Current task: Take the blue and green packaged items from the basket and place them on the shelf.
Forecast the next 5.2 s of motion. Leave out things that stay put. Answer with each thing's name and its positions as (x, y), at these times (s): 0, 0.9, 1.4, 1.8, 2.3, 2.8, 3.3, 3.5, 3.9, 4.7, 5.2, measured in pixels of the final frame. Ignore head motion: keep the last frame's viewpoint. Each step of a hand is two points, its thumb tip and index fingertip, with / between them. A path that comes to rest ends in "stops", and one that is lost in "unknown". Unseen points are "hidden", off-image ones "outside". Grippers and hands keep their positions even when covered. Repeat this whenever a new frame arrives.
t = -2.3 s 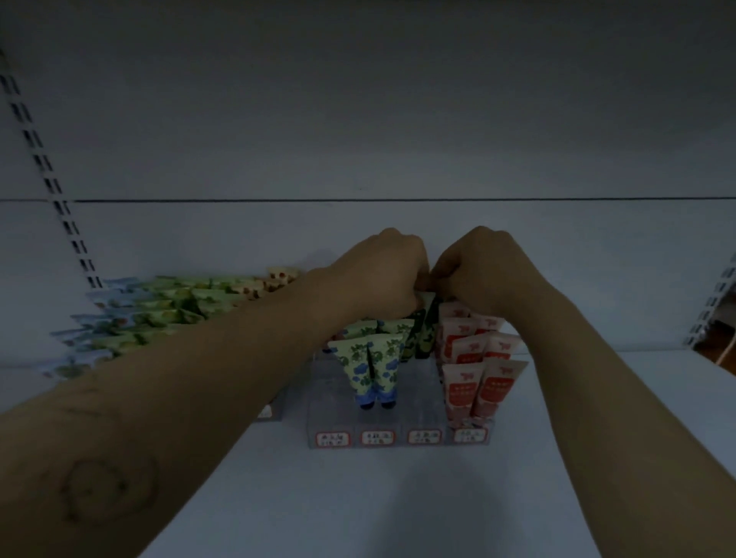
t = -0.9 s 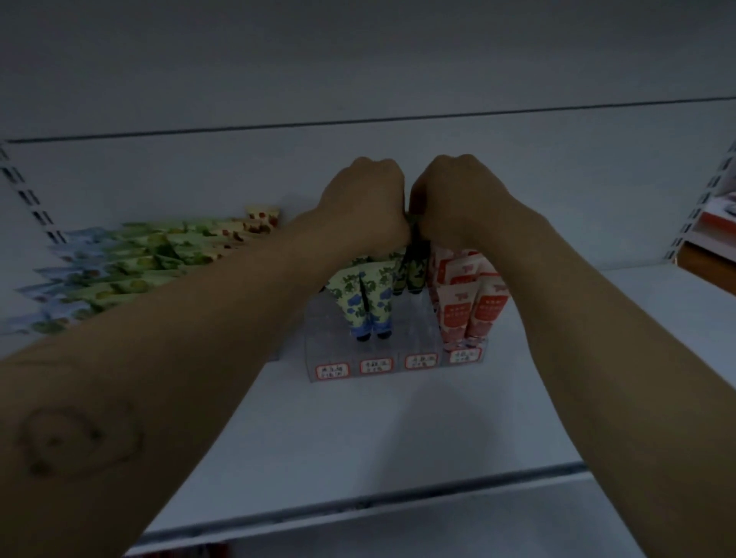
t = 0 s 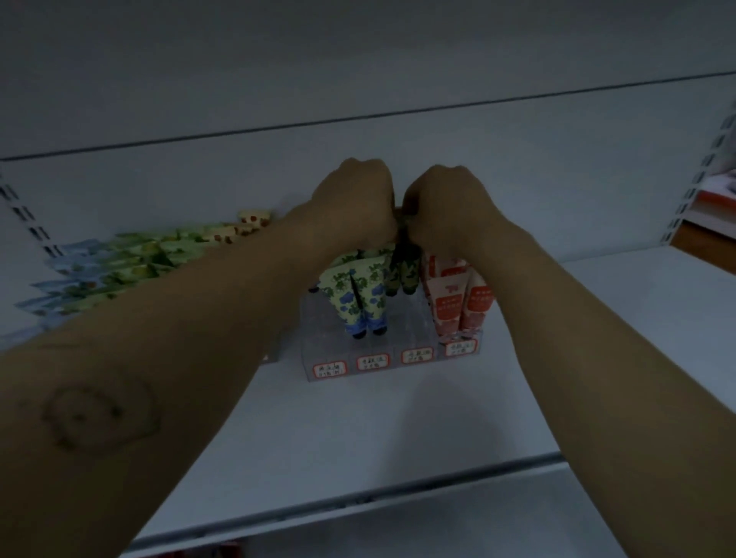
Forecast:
dark green hand cream tube: hidden hidden hidden hidden hidden hidden outside outside (390, 339) (402, 256) (392, 276)
dark green hand cream tube: hidden hidden hidden hidden hidden outside outside outside (451, 341) (428, 236) (418, 272)
left hand: (385, 225)/(377, 217) outside/(398, 459) outside outside outside outside outside (403, 547)/(371, 553) (432, 305)/(395, 304) (399, 231)/(398, 230) (398, 229)/(392, 220)
right hand: (409, 210)/(410, 214) outside/(384, 433) outside outside unknown

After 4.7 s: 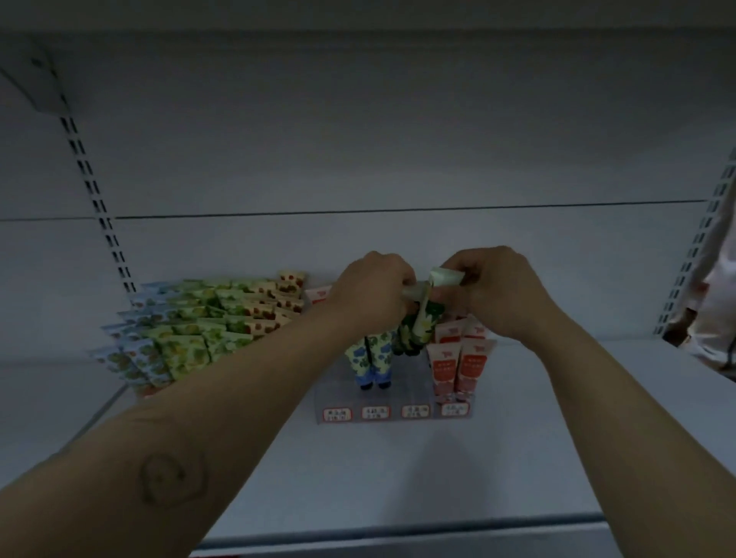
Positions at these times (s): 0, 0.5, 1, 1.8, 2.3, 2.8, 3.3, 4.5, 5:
dark green hand cream tube: (409, 322) (406, 339) (411, 341) (408, 337) (408, 342) (408, 340) (406, 343) (406, 335) (406, 335)
dark green hand cream tube: (431, 308) (427, 337) (436, 312) (436, 276) (422, 335) stops
left hand: (409, 301)/(409, 300) (408, 299)/(403, 293) (408, 311)/(403, 301) (402, 318)/(398, 310) (412, 310)/(398, 300) (400, 315)/(392, 308) (404, 323)/(394, 310) (375, 362)/(375, 300) outside
right hand: (428, 292)/(436, 285) (422, 309)/(427, 308) (433, 293)/(444, 298) (430, 252)/(437, 255) (419, 294)/(409, 297) (420, 308)/(426, 309) (422, 306)/(423, 305) (404, 369)/(420, 277) outside

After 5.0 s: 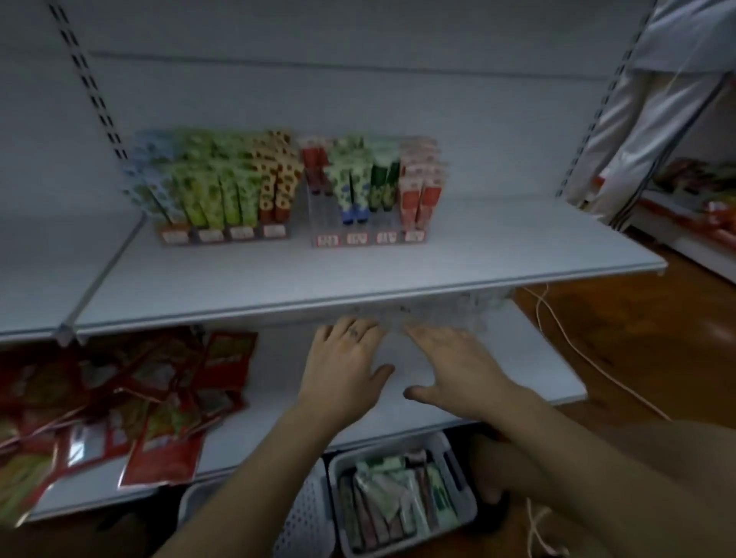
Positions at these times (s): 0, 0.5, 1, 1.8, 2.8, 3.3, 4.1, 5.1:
dark green hand cream tube: hidden hidden hidden hidden (388, 447) (428, 476) (422, 479) (391, 391)
green and blue hand cream tube: hidden hidden hidden hidden (359, 452) (365, 485) (373, 526) (380, 529)
left hand: (393, 373)/(383, 334) (358, 514)/(360, 481) (375, 529)/(389, 502) (368, 528)/(373, 507) (367, 422)/(383, 440) (360, 467)/(360, 469) (388, 470)/(384, 485) (361, 367)/(359, 376)
right hand: (399, 389)/(400, 315) (437, 510)/(432, 482) (412, 522)/(420, 531) (417, 495)/(408, 480) (376, 426)/(391, 435) (416, 456)/(438, 459) (416, 460)/(420, 463) (385, 363)/(408, 379)

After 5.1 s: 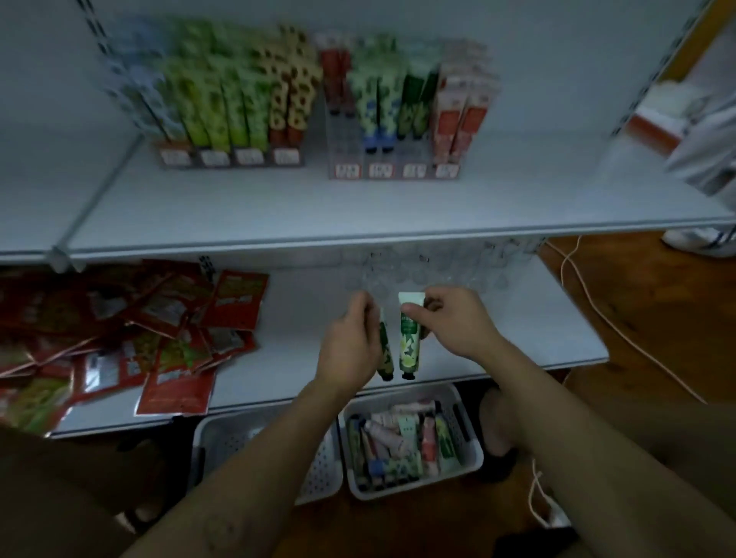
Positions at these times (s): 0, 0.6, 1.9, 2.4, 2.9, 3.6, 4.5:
dark green hand cream tube: (383, 349) (432, 85) (417, 101) (412, 101) (410, 103) (409, 107) (410, 114)
dark green hand cream tube: (409, 335) (473, 91) (467, 9) (442, 53) (427, 103) (426, 110) (427, 116)
left hand: (378, 308)/(376, 317) (460, 36)/(451, 34) (436, 73)/(425, 67) (425, 79)/(415, 66) (424, 83)/(410, 70) (421, 98)/(401, 81) (421, 100)/(414, 71)
right hand: (404, 305)/(428, 323) (475, 46)/(477, 40) outside (441, 24)/(450, 26) (422, 80)/(425, 68) (418, 88)/(427, 79) (427, 87)/(440, 77)

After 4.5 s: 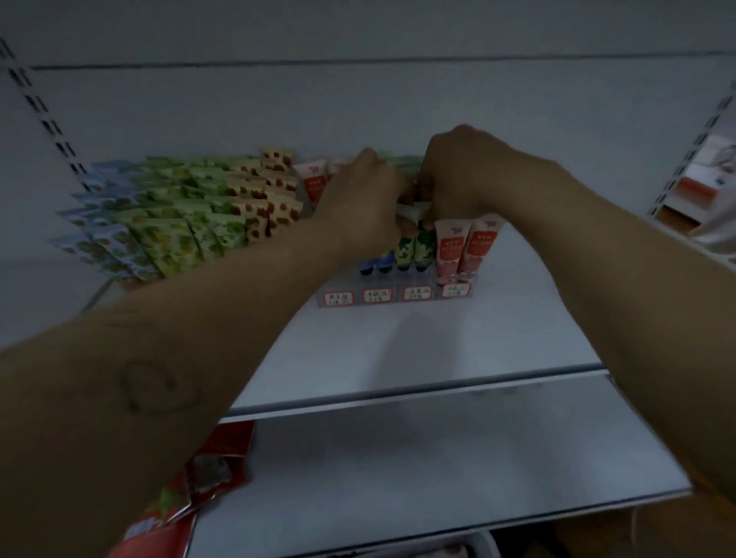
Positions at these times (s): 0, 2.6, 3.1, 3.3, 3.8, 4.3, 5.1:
green and white hand cream tube: hidden hidden outside outside outside (424, 534) outside
left hand: (416, 227)/(407, 193) outside outside outside outside (373, 543)/outside outside
right hand: (422, 211)/(437, 198) outside outside outside (434, 547)/outside (404, 557)/outside outside

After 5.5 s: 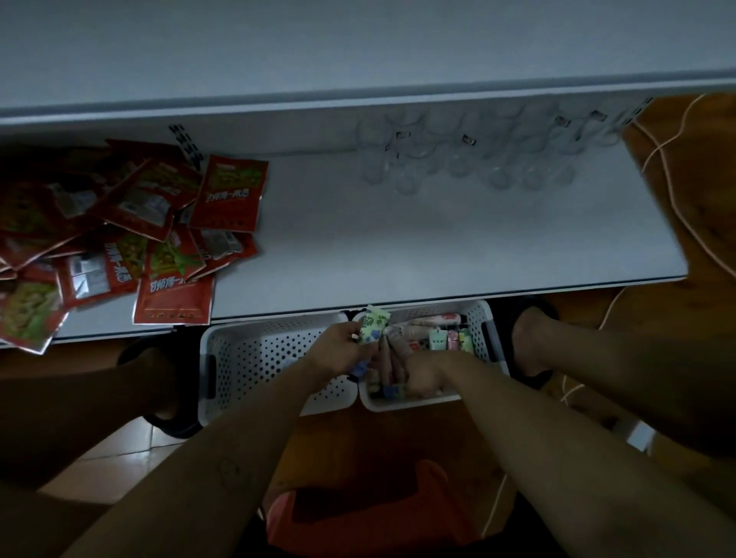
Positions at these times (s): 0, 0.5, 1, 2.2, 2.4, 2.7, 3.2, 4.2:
green and blue hand cream tube: (398, 391) (419, 270) outside outside outside outside outside hidden
green and blue hand cream tube: (369, 338) (372, 269) outside outside outside outside outside hidden
left hand: (377, 346)/(374, 349) (390, 268)/(373, 254) outside outside outside outside outside unknown
right hand: (403, 395)/(405, 383) (410, 271)/(443, 276) outside outside outside outside outside unknown

